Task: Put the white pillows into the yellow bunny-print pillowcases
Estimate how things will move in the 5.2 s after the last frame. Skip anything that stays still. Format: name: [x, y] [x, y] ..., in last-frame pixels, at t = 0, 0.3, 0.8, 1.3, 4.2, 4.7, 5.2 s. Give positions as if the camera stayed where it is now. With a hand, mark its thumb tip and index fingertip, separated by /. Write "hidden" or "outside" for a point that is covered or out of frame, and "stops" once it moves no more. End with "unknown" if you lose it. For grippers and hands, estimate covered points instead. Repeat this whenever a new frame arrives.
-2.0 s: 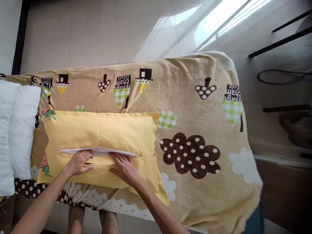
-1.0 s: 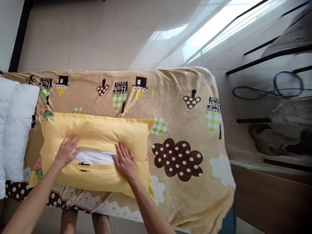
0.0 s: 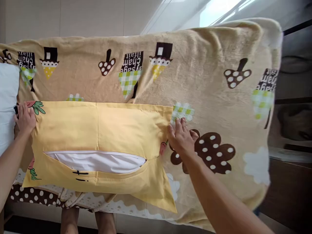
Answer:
pillow in yellow bunny pillowcase: [98, 148] [98, 148] [98, 148] [98, 148] [105, 147] [106, 164] [106, 164]
right hand: [166, 127]/[172, 114] [97, 130]/[95, 118] [134, 154]/[141, 140] [131, 174]/[127, 163] unknown

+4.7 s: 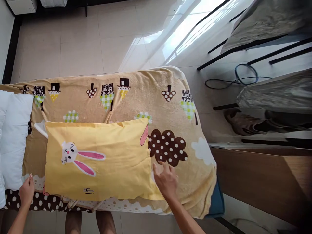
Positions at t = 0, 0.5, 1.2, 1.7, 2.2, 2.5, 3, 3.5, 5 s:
left hand: [34, 174]/[35, 181] [92, 135]/[94, 129] [64, 128]/[58, 123] [68, 130]/[66, 124] [73, 140]/[68, 129] [91, 157]/[92, 147] [52, 162]/[47, 155] [92, 167]/[91, 157] [42, 173]/[40, 171]
right hand: [154, 165]/[154, 165] [89, 140]/[86, 133] [124, 125]/[129, 121] [114, 129]/[114, 123] [129, 141]/[133, 132] [107, 158]/[107, 147] [144, 165]/[146, 156] [97, 170]/[94, 160] [157, 175]/[158, 176]

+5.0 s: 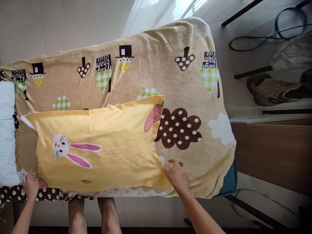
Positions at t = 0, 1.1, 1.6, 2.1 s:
left hand: [36, 170]/[34, 167] [85, 125]/[86, 116] [50, 138]/[45, 128] [35, 166]/[27, 159]
right hand: [162, 159]/[164, 160] [92, 123]/[91, 118] [126, 131]/[128, 120] [169, 151]/[175, 144]

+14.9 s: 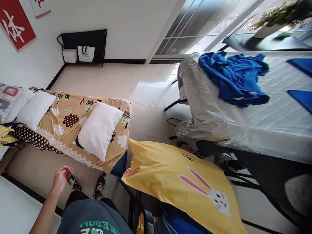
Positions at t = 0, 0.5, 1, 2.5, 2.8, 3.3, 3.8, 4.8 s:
empty yellow bunny pillowcase: hidden hidden [139, 193] [17, 113] [37, 101] [34, 100] [39, 101] [46, 104]
left hand: [69, 169]/[69, 170] [90, 180]/[93, 177] [83, 168]/[82, 168] [26, 112]/[27, 106] [33, 105]/[36, 98] [35, 102]/[39, 98] [27, 102]/[31, 97] [41, 115]/[46, 107]

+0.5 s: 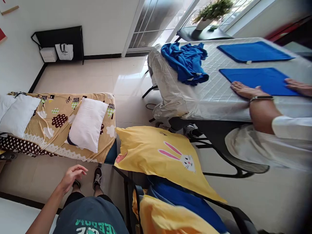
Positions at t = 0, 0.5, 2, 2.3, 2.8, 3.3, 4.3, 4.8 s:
empty yellow bunny pillowcase: hidden [125, 170] outside [18, 106] [15, 106] [20, 106] [29, 108] [23, 109]
left hand: [84, 172]/[87, 169] [75, 162]/[74, 163] [7, 120]/[6, 113] [14, 111]/[16, 104] [16, 108]/[20, 103] [7, 108]/[10, 103] [26, 120]/[29, 111] [16, 103]/[16, 100]

